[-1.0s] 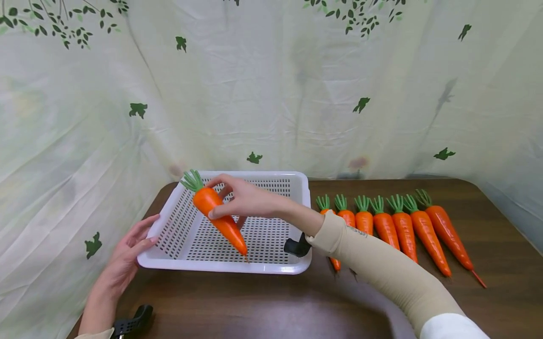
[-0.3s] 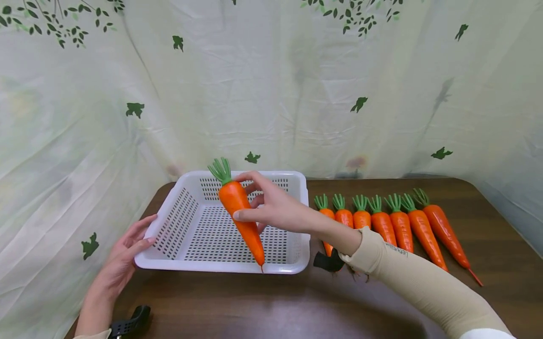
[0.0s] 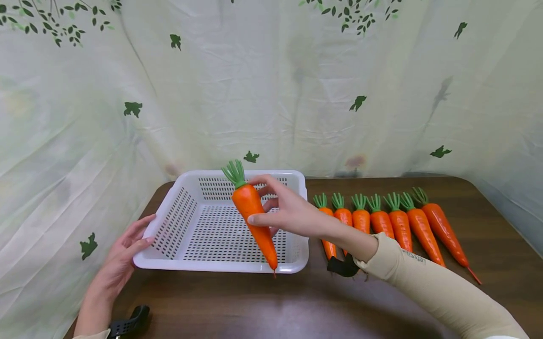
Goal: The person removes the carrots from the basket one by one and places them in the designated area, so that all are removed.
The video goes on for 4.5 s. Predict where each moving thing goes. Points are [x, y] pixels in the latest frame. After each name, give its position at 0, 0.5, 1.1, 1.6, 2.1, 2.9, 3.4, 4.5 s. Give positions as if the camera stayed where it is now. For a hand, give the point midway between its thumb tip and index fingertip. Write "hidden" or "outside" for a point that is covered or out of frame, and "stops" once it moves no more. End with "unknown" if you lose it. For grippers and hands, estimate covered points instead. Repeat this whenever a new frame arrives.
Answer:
orange toy carrot with green top: [255, 217] [279, 216] [306, 219] [327, 221] [355, 220] [408, 214] [432, 211] [460, 218]
right hand: [240, 202] [266, 202] [295, 204] [317, 206] [345, 205] [397, 198] [422, 197] [446, 205]

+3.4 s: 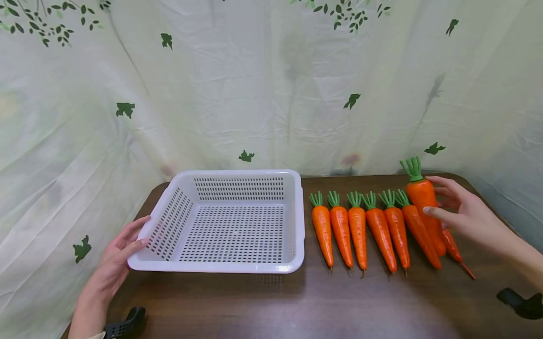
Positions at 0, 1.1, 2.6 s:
orange toy carrot with green top: [426, 207] [454, 213] [453, 219]
right hand: [416, 193] [440, 201] [443, 208]

